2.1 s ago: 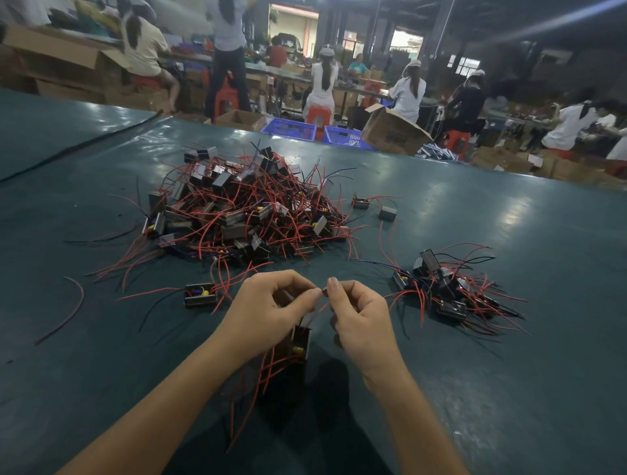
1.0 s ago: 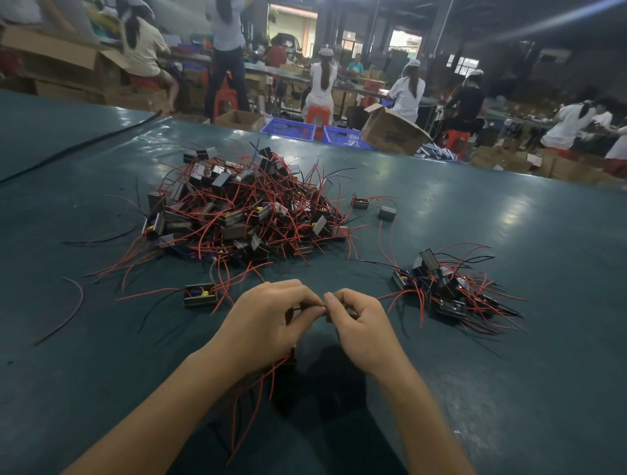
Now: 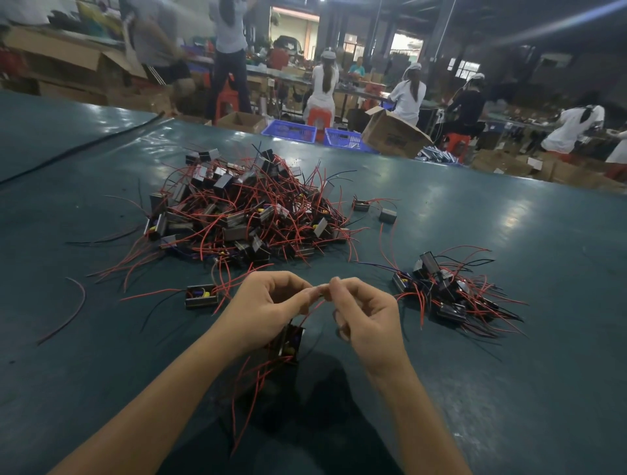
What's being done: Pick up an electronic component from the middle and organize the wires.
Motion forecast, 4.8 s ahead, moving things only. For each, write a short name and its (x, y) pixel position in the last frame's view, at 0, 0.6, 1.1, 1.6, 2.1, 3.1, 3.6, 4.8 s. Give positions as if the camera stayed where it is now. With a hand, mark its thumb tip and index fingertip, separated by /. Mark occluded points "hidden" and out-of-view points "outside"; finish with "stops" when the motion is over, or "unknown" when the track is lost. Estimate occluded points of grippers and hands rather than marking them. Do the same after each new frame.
black module with red and black wires: (292, 343) (286, 341) (289, 341) (286, 341) (287, 350) (293, 341) (301, 338) (333, 328)
left hand: (322, 292)/(320, 299) (310, 290)/(314, 301) (312, 288)/(313, 298) (314, 293)/(317, 296) (322, 300)/(325, 304) (300, 279)/(303, 288) (296, 269)/(296, 277) (283, 308)/(301, 306)
right hand: (323, 282)/(319, 298) (312, 299)/(315, 301) (316, 291)/(323, 297) (325, 283)/(317, 314) (325, 293)/(320, 319) (329, 284)/(330, 303) (318, 305)/(314, 293) (373, 281)/(372, 270)

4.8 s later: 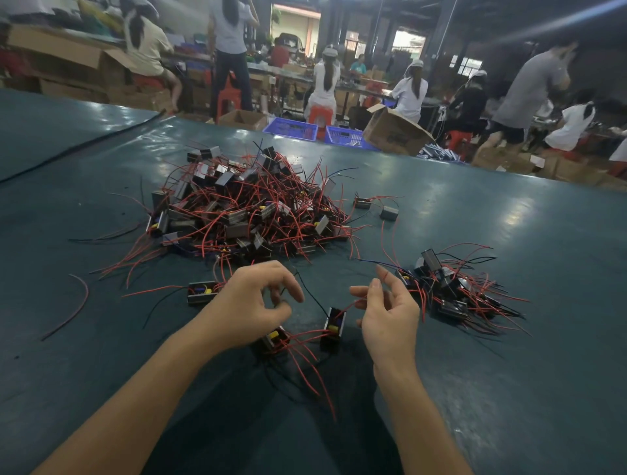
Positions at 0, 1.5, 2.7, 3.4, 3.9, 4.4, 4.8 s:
black module with red and black wires: (273, 340) (269, 334) (275, 325) (271, 330) (284, 335) (293, 338) (290, 348)
black module with red and black wires: (334, 324) hidden (353, 335) (344, 337) (332, 346) stops
left hand: (284, 304)/(302, 302) (308, 306)/(295, 321) (300, 275)/(283, 297) (292, 270)/(292, 290) (290, 270)/(311, 270) (310, 283)/(313, 280) (312, 285)/(315, 284)
right hand: (373, 277)/(373, 267) (338, 283)/(361, 249) (362, 286)/(359, 283) (343, 286)/(345, 267) (326, 285)/(321, 290) (316, 289)/(316, 292) (314, 292)/(310, 289)

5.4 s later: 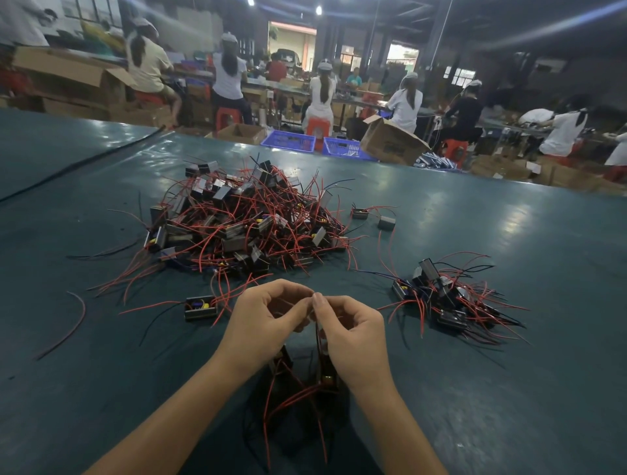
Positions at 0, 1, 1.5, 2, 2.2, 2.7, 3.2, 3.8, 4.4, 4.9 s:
black module with red and black wires: (281, 359) (289, 354) (289, 351) (297, 357) (299, 356) hidden hidden hidden hidden (277, 346)
left hand: (313, 301)/(317, 296) (320, 306)/(325, 294) (318, 303)/(324, 298) (320, 302)/(331, 306) (322, 304)/(330, 311) (319, 308)/(323, 304) (312, 312)/(319, 302) (311, 306)/(317, 308) (312, 312)/(320, 307) (307, 303)/(311, 314)
right hand: (313, 295)/(305, 304) (329, 289)/(319, 300) (322, 293)/(319, 293) (322, 297)/(318, 296) (321, 297)/(314, 296) (324, 291)/(323, 323) (317, 303)/(316, 310) (319, 293)/(316, 324) (317, 302)/(314, 317) (314, 304)/(315, 311)

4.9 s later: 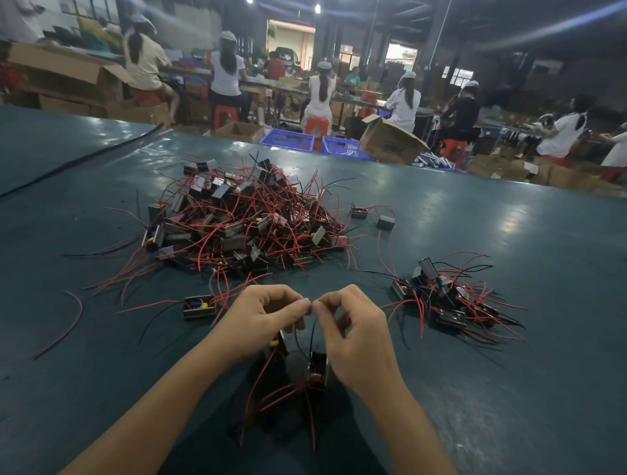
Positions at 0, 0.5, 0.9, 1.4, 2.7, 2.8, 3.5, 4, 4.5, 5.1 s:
black module with red and black wires: (316, 371) (292, 379) (293, 371) (295, 368) (291, 366) (291, 365) (288, 364) (290, 367) (290, 365) (288, 357)
left hand: (307, 302)/(311, 313) (314, 301)/(317, 313) (314, 301)/(317, 312) (313, 299)/(316, 306) (314, 311)/(318, 310) (313, 310)/(317, 310) (315, 309)/(314, 306) (322, 314)/(318, 315) (318, 314)/(318, 316) (317, 307)/(322, 304)
right hand: (314, 303)/(316, 311) (318, 294)/(321, 329) (317, 295)/(315, 310) (321, 292)/(326, 325) (315, 305)/(317, 317) (315, 309)/(317, 317) (316, 313)/(314, 320) (321, 298)/(319, 334) (317, 303)/(315, 312) (318, 307)/(314, 309)

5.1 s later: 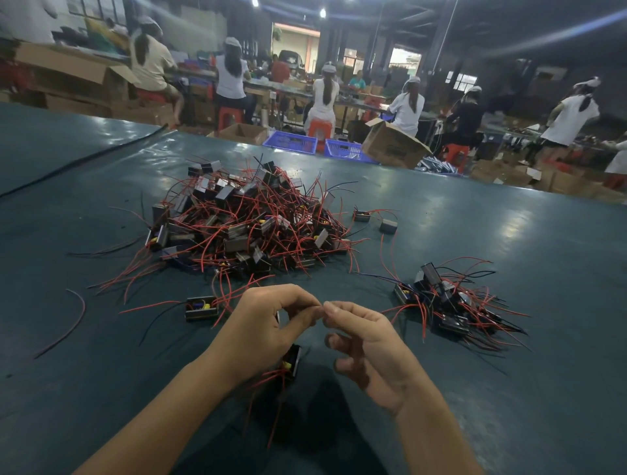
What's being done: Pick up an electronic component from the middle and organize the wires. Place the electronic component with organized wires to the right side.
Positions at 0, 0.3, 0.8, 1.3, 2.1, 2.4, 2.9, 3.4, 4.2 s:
black module with red and black wires: (290, 360) (290, 359) (312, 346) (374, 347) (473, 348) stops
black module with red and black wires: (202, 309) (202, 309) (202, 309) (244, 322) (309, 342) (308, 342) (297, 360) (263, 330) (252, 320)
left hand: (320, 311)/(324, 308) (320, 303)/(322, 308) (292, 280)/(301, 272) (263, 299)/(259, 276) (279, 299)/(271, 286) (304, 323)/(298, 322) (318, 320)/(317, 309) (270, 274)/(277, 294) (237, 264)/(255, 276)
right hand: (321, 310)/(316, 312) (322, 312)/(321, 314) (342, 293)/(341, 298) (451, 283)/(484, 268) (310, 317)/(302, 310) (310, 318)/(304, 310) (320, 302)/(321, 298) (272, 237)/(270, 229) (276, 222)/(279, 221)

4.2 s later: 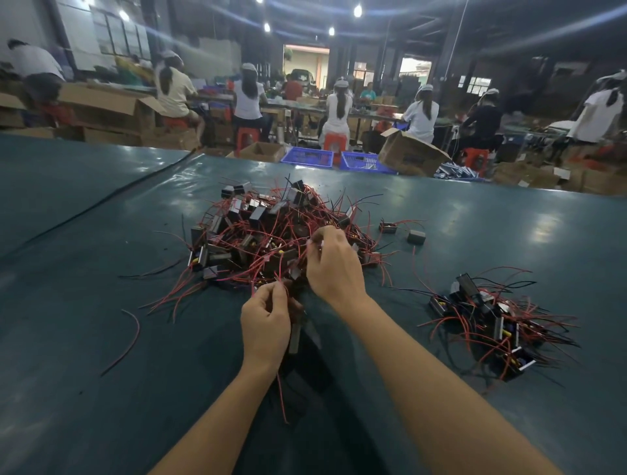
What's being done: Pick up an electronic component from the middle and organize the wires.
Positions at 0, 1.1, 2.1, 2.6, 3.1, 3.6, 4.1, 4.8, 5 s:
black module with red and black wires: (295, 336) (299, 341) (337, 363) (337, 358) (338, 353) (332, 366) (341, 351) (335, 351) (340, 358)
black module with red and black wires: hidden (385, 320) hidden hidden (382, 356) (395, 376) (354, 388) (357, 391) (355, 395)
left hand: (277, 282)/(295, 293) (286, 268)/(297, 274) (319, 317)/(333, 298) (349, 343)/(355, 336) (347, 321)/(344, 325) (350, 327)/(353, 329) (349, 318)/(352, 315) (350, 308)/(357, 316) (359, 317)/(364, 326)
right hand: (311, 239)/(314, 238) (381, 324)/(373, 303) (376, 323)/(374, 327) (392, 319)/(394, 326) (385, 312)/(386, 296) (392, 304)/(400, 282) (357, 324)/(360, 306) (361, 315)/(357, 300) (363, 307)/(360, 302)

